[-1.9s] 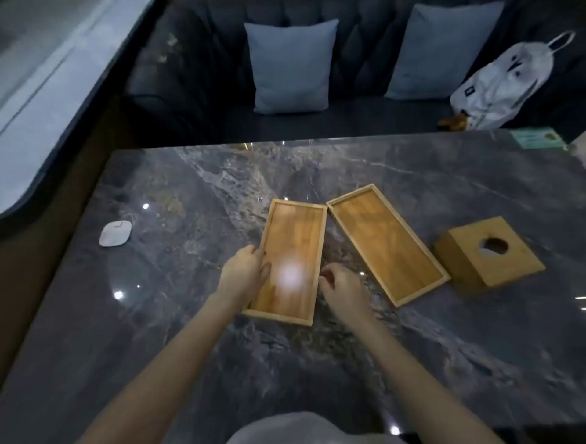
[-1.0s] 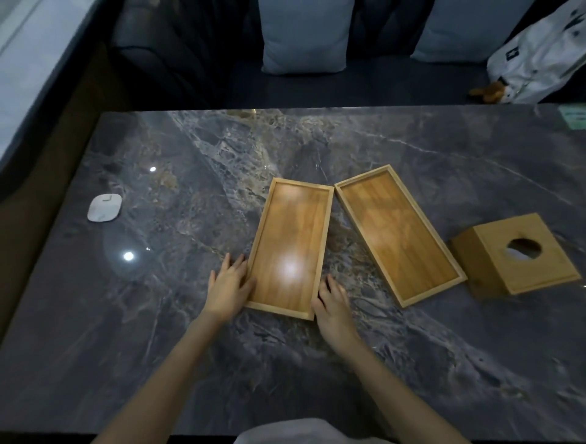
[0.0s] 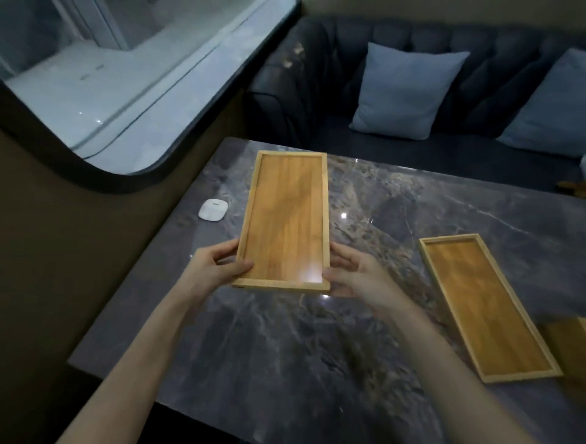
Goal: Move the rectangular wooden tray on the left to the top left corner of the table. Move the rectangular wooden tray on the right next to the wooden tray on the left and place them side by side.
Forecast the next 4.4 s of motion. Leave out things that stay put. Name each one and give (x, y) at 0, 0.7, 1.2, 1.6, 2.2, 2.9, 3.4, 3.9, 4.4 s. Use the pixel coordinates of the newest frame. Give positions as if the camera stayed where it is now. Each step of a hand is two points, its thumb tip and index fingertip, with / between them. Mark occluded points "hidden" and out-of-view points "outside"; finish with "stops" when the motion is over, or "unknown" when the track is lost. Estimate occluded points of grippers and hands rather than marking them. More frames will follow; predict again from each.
rectangular wooden tray: (287, 220) (193, 236) (192, 236) (193, 237) (191, 236) stops
rectangular wooden tray: (486, 304) (486, 304) (486, 304) (486, 304) (486, 304) (486, 304) (486, 304) (486, 304) (454, 300)
left hand: (253, 262)/(246, 234) (153, 261)/(157, 246) (151, 256)/(154, 244) (144, 257)/(148, 244) (140, 265)/(141, 239) (178, 238)/(179, 242) (318, 253)/(314, 254) (475, 341)/(444, 302) (479, 356)/(449, 314)
right hand: (321, 271)/(320, 241) (206, 273)/(213, 254) (199, 271)/(203, 252) (195, 269)/(197, 256) (185, 273)/(189, 263) (210, 258)/(212, 270) (375, 275)/(375, 279) (535, 364)/(543, 347) (532, 368)/(548, 349)

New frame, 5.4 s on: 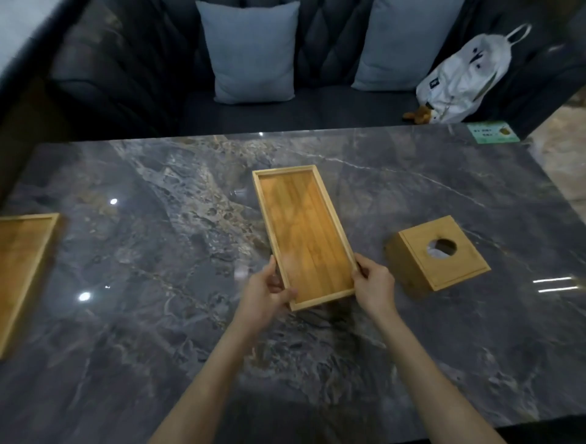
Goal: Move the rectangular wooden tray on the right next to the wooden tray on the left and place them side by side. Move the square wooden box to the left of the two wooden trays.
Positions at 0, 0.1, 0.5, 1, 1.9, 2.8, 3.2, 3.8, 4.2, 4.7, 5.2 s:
rectangular wooden tray: (304, 234) (284, 230) (184, 227) (97, 261) (83, 271) (73, 278) (78, 280) (80, 279) (82, 277) stops
left hand: (295, 291)/(284, 253) (275, 289)/(265, 253) (166, 296)/(153, 254) (64, 325)/(69, 289) (39, 325)/(50, 299) (23, 350)/(19, 316) (3, 362)/outside (8, 366)/outside (7, 361)/(5, 328) (108, 269)/(106, 282) (350, 246)/(341, 239)
right hand: (358, 269)/(349, 256) (340, 263)/(335, 247) (240, 262)/(237, 242) (140, 293)/(137, 273) (117, 309)/(118, 294) (102, 321)/(105, 303) (91, 329)/(104, 307) (90, 327)/(99, 309) (90, 321)/(104, 306) (177, 283)/(184, 292) (439, 250)/(434, 255)

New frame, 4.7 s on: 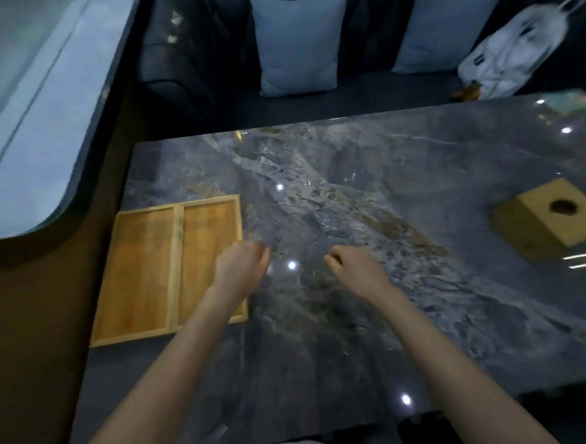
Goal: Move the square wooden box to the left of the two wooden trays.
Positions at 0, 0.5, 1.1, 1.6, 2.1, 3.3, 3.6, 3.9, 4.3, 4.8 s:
square wooden tissue box: (549, 218) (549, 218) (547, 217) (517, 186) (371, 205) (106, 407) (105, 407) (98, 410) (88, 398) (82, 396)
left hand: (266, 244)/(260, 258) (488, 208)/(469, 205) (562, 212)/(521, 203) (516, 190)/(492, 175) (354, 212)/(343, 195) (44, 408)/(51, 394) (47, 415)/(71, 412) (41, 429)/(59, 438) (45, 437)/(58, 433) (43, 435)/(55, 435)
right hand: (328, 253)/(331, 262) (575, 206)/(565, 212) outside/(585, 234) (581, 184)/(561, 198) (425, 202)/(420, 224) (128, 418)/(139, 422) (127, 410)/(138, 420) (121, 400)/(128, 406) (113, 364)/(117, 370) (104, 353)/(110, 359)

